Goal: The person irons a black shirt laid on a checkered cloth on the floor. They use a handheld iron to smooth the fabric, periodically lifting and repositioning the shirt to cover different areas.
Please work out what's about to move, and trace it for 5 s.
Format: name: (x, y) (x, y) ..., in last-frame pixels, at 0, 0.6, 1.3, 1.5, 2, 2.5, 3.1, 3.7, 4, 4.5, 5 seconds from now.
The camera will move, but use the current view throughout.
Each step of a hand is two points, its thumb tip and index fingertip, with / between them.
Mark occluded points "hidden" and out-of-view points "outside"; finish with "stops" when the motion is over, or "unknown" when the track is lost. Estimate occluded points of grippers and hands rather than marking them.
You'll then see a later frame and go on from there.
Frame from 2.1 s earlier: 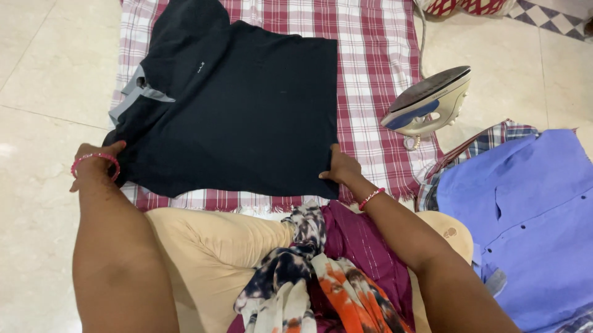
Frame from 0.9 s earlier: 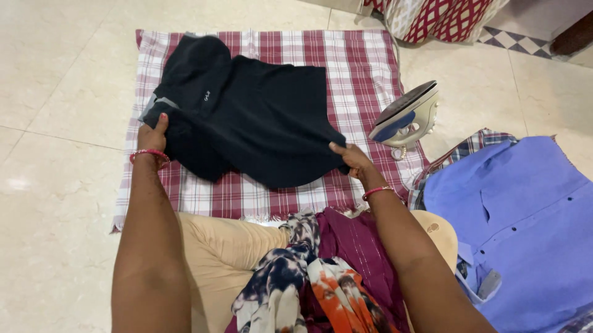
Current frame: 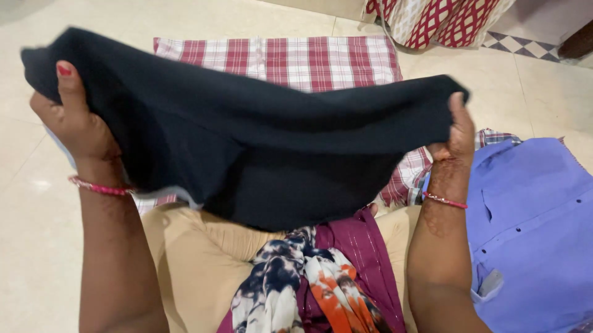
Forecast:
black polo shirt with grey collar: (255, 139) (267, 122) (262, 128) (261, 129) (259, 126) (267, 126) (269, 123) (269, 130) (265, 125) (250, 137) (252, 142)
left hand: (61, 69)/(65, 58) (132, 28)/(152, 33) (192, 136)/(170, 145) (191, 145)/(164, 145) (191, 152)/(170, 139) (191, 150)/(175, 140) (199, 170)/(181, 160) (212, 147)/(194, 121) (273, 144)/(265, 114) (275, 132)/(258, 118) (274, 132)/(259, 119)
right hand: (458, 93)/(440, 86) (382, 45)/(367, 48) (343, 161)/(357, 164) (347, 153)/(355, 157) (335, 155)/(341, 155) (367, 140)/(376, 142) (372, 174)/(384, 176) (361, 155)/(371, 149) (320, 129)/(326, 115) (340, 88)/(355, 84) (335, 87)/(339, 88)

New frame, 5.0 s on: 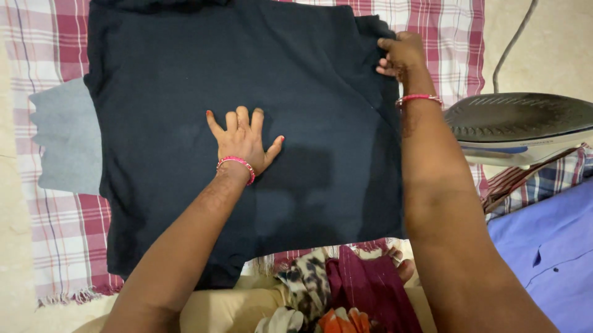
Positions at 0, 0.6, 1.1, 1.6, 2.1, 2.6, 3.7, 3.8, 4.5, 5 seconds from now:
black polo shirt with grey collar: (241, 130) (261, 130) stops
white and blue clothes iron: (514, 130) (514, 130) (514, 130) (514, 130) (514, 130) (514, 130) (389, 170) (375, 198) (349, 283) (294, 270)
left hand: (280, 139)/(255, 110) (279, 135)/(257, 108) (280, 134)/(264, 97) (252, 131)/(237, 93) (217, 129)/(202, 100) (277, 177)/(262, 138) (254, 222)/(245, 207) (290, 247)/(283, 230) outside outside
right hand: (379, 42)/(384, 44) (305, 117)/(317, 75) (343, 106)/(367, 76) (368, 104)/(389, 78) (363, 145)/(381, 117) (451, 148)/(462, 149) (411, 156)/(435, 142) (396, 179)/(415, 162) (363, 251)/(379, 238) (303, 245)/(314, 231)

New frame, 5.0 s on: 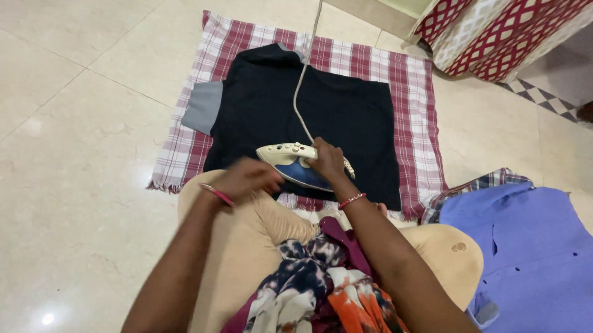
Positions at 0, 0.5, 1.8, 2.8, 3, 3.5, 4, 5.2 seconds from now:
white and blue clothes iron: (298, 166) (270, 138) (263, 132) (303, 125) (323, 127) (334, 139) (325, 145) (276, 114)
left hand: (272, 176)/(277, 181) (213, 155)/(205, 160) (207, 161)/(199, 152) (207, 158)/(200, 149) (208, 160)/(199, 150) (244, 108)/(240, 97) (252, 139)/(250, 125) (226, 122)/(222, 105)
right hand: (305, 160)/(313, 148) (285, 143)/(286, 128) (266, 125)/(278, 116) (309, 117)/(319, 108) (330, 120)/(341, 110) (342, 141)/(347, 124) (339, 155)/(331, 137) (290, 121)/(287, 106)

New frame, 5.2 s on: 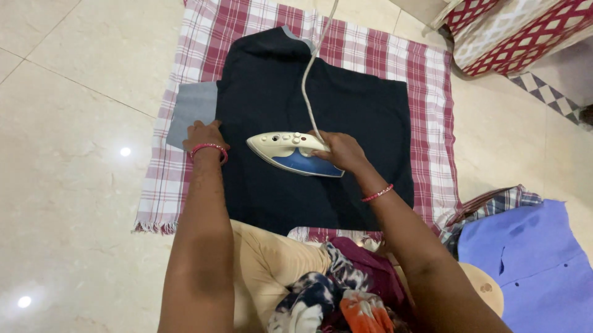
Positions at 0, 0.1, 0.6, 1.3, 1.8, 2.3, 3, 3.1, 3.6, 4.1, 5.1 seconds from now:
white and blue clothes iron: (296, 154) (288, 151) (283, 129) (275, 95) (292, 101) (316, 121) (309, 166) (310, 172) (334, 197) (380, 205) (372, 182)
left hand: (227, 146)/(220, 123) (220, 143)/(217, 121) (227, 142)/(212, 121) (254, 157)/(247, 120) (257, 171)/(245, 118) (254, 163)/(245, 118) (243, 145)/(246, 119) (250, 150)/(250, 121) (287, 182)/(288, 141) (310, 206)/(304, 163) (309, 214)/(306, 155)
right hand: (311, 156)/(307, 134) (304, 153)/(300, 132) (298, 129)/(303, 111) (285, 90)/(294, 76) (302, 97)/(310, 84) (329, 123)/(335, 104) (333, 168)/(321, 149) (334, 175)/(322, 159) (360, 202)/(346, 186) (406, 210)/(397, 193) (388, 184)/(392, 172)

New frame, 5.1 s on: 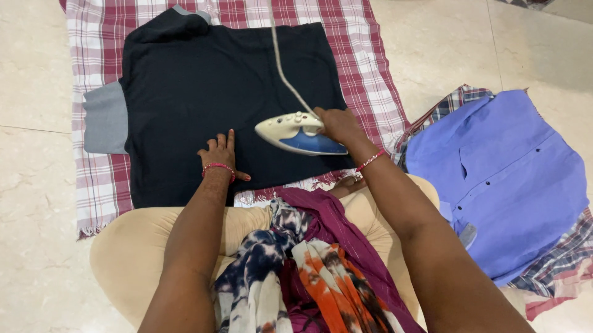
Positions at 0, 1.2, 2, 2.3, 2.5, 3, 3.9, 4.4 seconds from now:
white and blue clothes iron: (301, 134) (282, 144) (277, 115) (299, 108) (312, 105) (331, 109) (283, 125) (265, 93)
left hand: (251, 184)/(230, 131) (252, 183)/(211, 132) (251, 183)/(210, 132) (252, 183)/(211, 132) (252, 183)/(211, 132) (250, 170)/(217, 133) (236, 147)/(215, 110) (238, 125)/(210, 90)
right hand: (317, 130)/(317, 117) (302, 152)/(289, 129) (285, 113)/(287, 89) (304, 104)/(309, 84) (315, 101)/(321, 80) (335, 113)/(342, 86) (290, 125)/(286, 97) (273, 93)/(278, 68)

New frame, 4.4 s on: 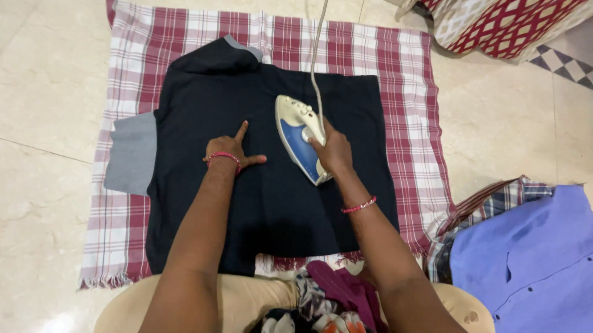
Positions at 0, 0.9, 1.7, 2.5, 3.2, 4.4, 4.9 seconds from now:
black polo shirt with grey collar: (262, 159) (262, 159) (262, 159) (262, 159) (262, 159) (262, 149) (267, 142)
white and blue clothes iron: (302, 138) (350, 107) (380, 107) (384, 158) (343, 189) (343, 198) (376, 188)
left hand: (266, 164)/(242, 120) (301, 157)/(282, 121) (300, 151)/(279, 119) (285, 147)/(276, 126) (285, 184)/(275, 146) (180, 197)/(143, 171) (148, 199)/(142, 189)
right hand: (310, 139)/(320, 113) (358, 107)/(374, 86) (387, 108)/(405, 87) (404, 169)/(406, 139) (371, 198)/(357, 173) (368, 206)/(358, 180) (401, 196)/(401, 173)

